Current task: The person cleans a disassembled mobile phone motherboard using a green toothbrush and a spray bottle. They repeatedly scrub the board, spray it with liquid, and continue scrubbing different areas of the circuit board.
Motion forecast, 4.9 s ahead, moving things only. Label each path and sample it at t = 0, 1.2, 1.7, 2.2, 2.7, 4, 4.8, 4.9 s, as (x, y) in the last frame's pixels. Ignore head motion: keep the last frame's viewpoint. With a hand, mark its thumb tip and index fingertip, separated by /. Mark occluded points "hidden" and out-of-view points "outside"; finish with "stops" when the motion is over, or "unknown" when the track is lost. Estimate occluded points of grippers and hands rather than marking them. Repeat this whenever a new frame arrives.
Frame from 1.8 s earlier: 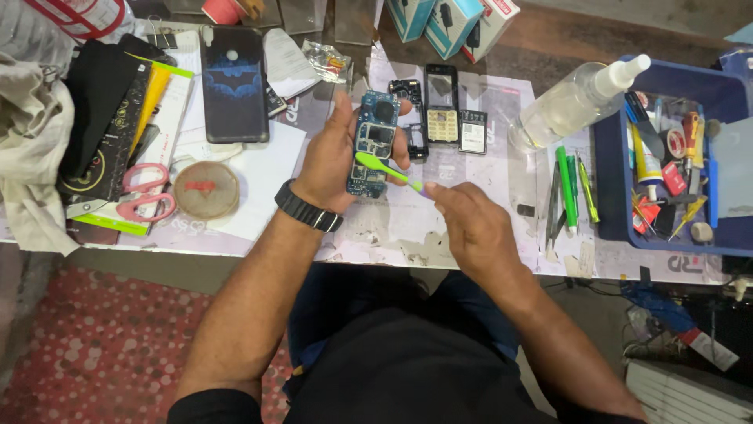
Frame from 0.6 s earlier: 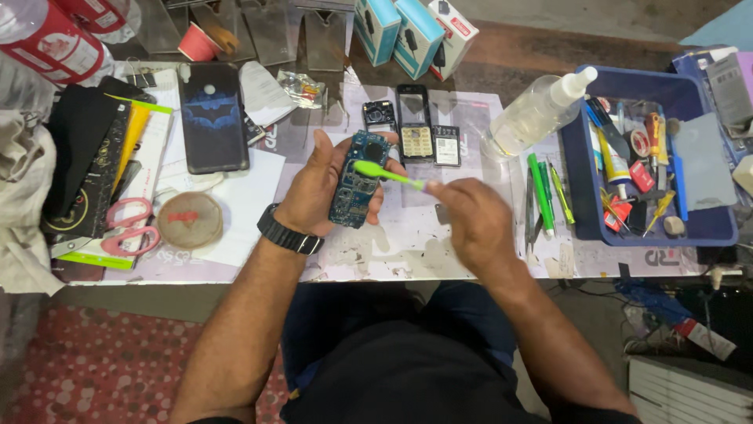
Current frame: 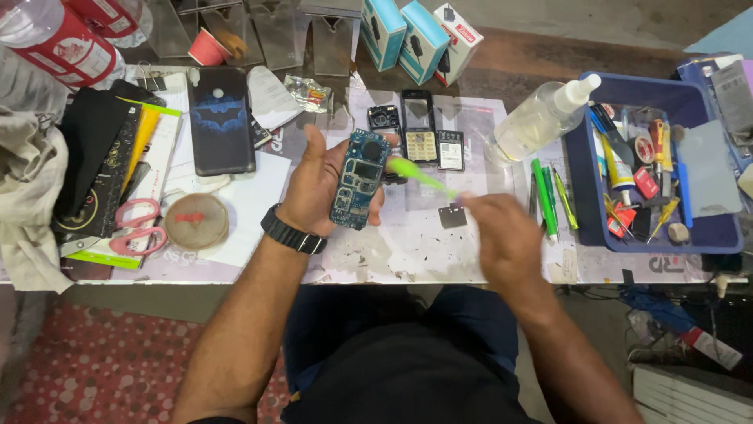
blue phone circuit board: (360, 179) (364, 183) (374, 187) (373, 183) (375, 186) (361, 182) (364, 180) (367, 182)
green and purple toothbrush: (456, 197) (449, 184) (444, 168) (435, 170) (450, 173) (457, 213) (422, 179) (421, 186)
left hand: (305, 126)/(393, 137) (350, 159)/(396, 151) (389, 193)/(403, 160) (387, 196)/(403, 159) (388, 196)/(403, 163) (309, 126)/(397, 138) (313, 131)/(396, 142) (312, 126)/(391, 145)
right hand: (476, 214)/(461, 199) (467, 197)/(450, 182) (472, 176)/(456, 164) (479, 180)/(456, 169) (478, 177)/(461, 165) (493, 213)/(473, 205) (449, 192)/(428, 181) (449, 192)/(430, 180)

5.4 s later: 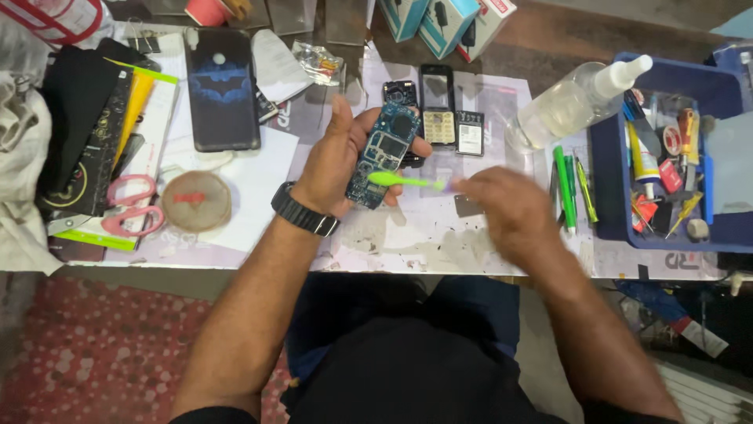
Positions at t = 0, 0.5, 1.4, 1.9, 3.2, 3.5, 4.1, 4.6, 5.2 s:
blue phone circuit board: (384, 154) (362, 147) (359, 140) (361, 143) (366, 145) (367, 146) (377, 157) stops
green and purple toothbrush: (445, 186) (441, 194) (438, 183) (419, 201) (440, 176) (432, 182) (442, 175) (442, 177) (441, 167)
left hand: (335, 100)/(413, 122) (332, 103)/(393, 122) (321, 98)/(392, 117) (311, 97)/(392, 118) (298, 100)/(398, 115) (305, 102)/(399, 115) (340, 106)/(405, 132) (361, 109)/(411, 157) (353, 105)/(405, 132)
right hand: (483, 194)/(463, 180) (465, 213)/(448, 199) (466, 199)/(442, 188) (448, 199)/(428, 193) (462, 184)/(447, 172) (453, 193)/(438, 178) (469, 185)/(449, 178) (471, 183)/(453, 172) (475, 172)/(447, 170)

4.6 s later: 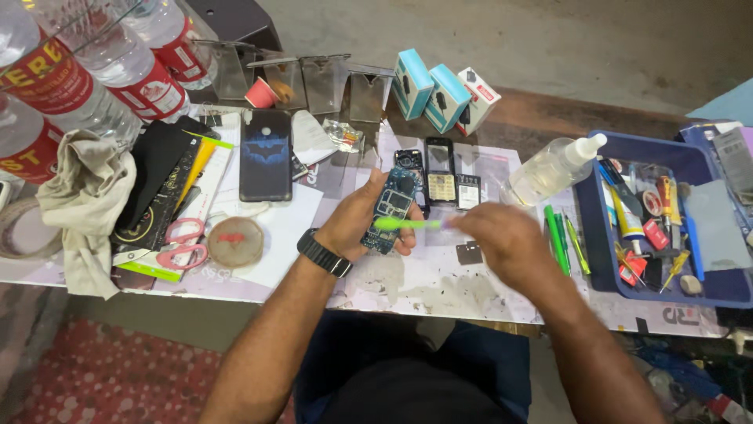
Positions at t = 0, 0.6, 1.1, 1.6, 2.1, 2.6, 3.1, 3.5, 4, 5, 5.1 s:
blue phone circuit board: (389, 211) (390, 207) (390, 209) (391, 208) (390, 207) (388, 203) (388, 205) (387, 206) (390, 206) (370, 191) (366, 188)
green and purple toothbrush: (442, 224) (442, 215) (445, 223) (442, 220) (435, 223) (429, 229) (433, 214) (444, 218) (437, 224) (445, 243) (442, 252)
left hand: (374, 167)/(416, 207) (368, 164)/(411, 186) (370, 165)/(412, 190) (370, 164)/(415, 188) (353, 161)/(413, 180) (343, 158)/(412, 178) (345, 161)/(415, 176) (345, 162)/(414, 176) (357, 164)/(415, 178) (336, 154)/(383, 162) (329, 153)/(377, 161)
right hand: (468, 229)/(452, 219) (471, 220)/(447, 218) (465, 232)/(447, 224) (469, 229)/(449, 218) (461, 232)/(444, 218) (457, 233)/(441, 225) (459, 223)/(445, 207) (466, 225)/(451, 212) (466, 229)/(449, 215) (465, 250)/(458, 240) (456, 262)/(453, 249)

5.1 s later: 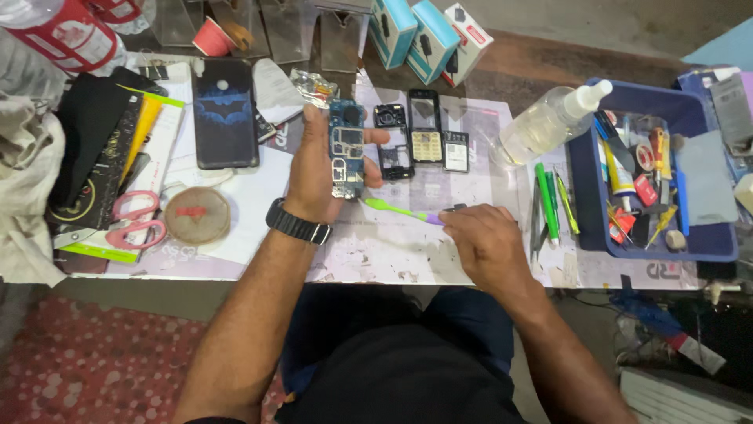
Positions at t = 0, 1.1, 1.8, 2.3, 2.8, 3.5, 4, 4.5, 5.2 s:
blue phone circuit board: (347, 150) (351, 152) (351, 156) (354, 156) (364, 165) (365, 169) (365, 167) (364, 170) (364, 164)
green and purple toothbrush: (432, 218) (424, 231) (426, 232) (439, 202) (408, 191) (412, 187) (412, 190) (431, 137) (431, 172)
left hand: (302, 109)/(359, 118) (306, 113)/(370, 121) (304, 119)/(368, 124) (303, 118)/(374, 125) (314, 123)/(391, 136) (316, 125)/(393, 138) (319, 127)/(391, 142) (322, 126)/(391, 142) (321, 120)/(391, 135)
right hand: (447, 228)/(444, 215) outside (440, 229)/(443, 222) (452, 214)/(448, 197) (433, 188)/(417, 182) (440, 183)/(422, 176) (437, 193)/(422, 181) (443, 156)/(434, 134) (447, 176)/(438, 167)

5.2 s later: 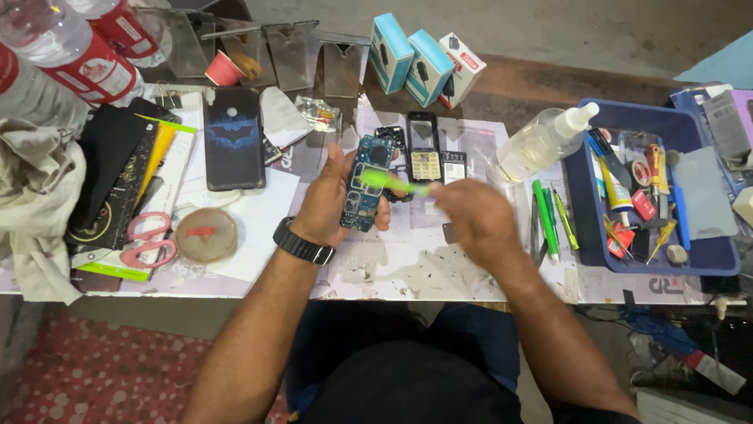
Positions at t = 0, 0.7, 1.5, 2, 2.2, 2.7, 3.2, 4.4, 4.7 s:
left hand: (325, 144)/(391, 157) (369, 170)/(385, 156) (373, 176)/(385, 156) (375, 175)/(386, 156) (374, 176)/(387, 156) (373, 177)/(385, 155) (371, 176)/(383, 157) (328, 148)/(393, 162) (326, 145)/(392, 159)
right hand: (445, 194)/(435, 185) (428, 206)/(426, 191) (424, 212)/(431, 199) (424, 211)/(431, 199) (424, 211)/(432, 198) (424, 212)/(432, 199) (425, 211)/(431, 195) (436, 207)/(432, 197) (428, 211)/(425, 200)

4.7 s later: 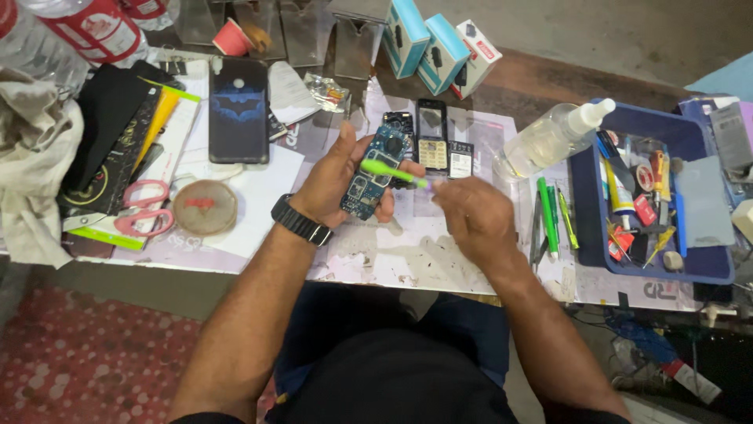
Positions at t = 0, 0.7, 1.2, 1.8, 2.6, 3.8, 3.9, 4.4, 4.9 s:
blue phone circuit board: (375, 173) (374, 172) (375, 175) (376, 178) (380, 176) (356, 152) (356, 152) (353, 155) (360, 156)
green and purple toothbrush: (429, 184) (438, 179) (435, 179) (442, 179) (422, 210) (421, 207) (434, 198) (436, 205) (422, 201)
left hand: (340, 121)/(405, 142) (337, 122)/(404, 140) (342, 124)/(407, 144) (343, 128)/(408, 151) (345, 125)/(407, 149) (326, 110)/(382, 131) (328, 113)/(381, 134) (327, 114)/(379, 135) (331, 115)/(388, 138)
right hand: (438, 198)/(437, 185) (442, 189)/(438, 188) (439, 191)/(435, 185) (452, 193)/(442, 186) (447, 209)/(432, 201) (440, 211)/(431, 201) (448, 210)/(433, 201) (448, 212)/(437, 208) (445, 207)/(434, 201)

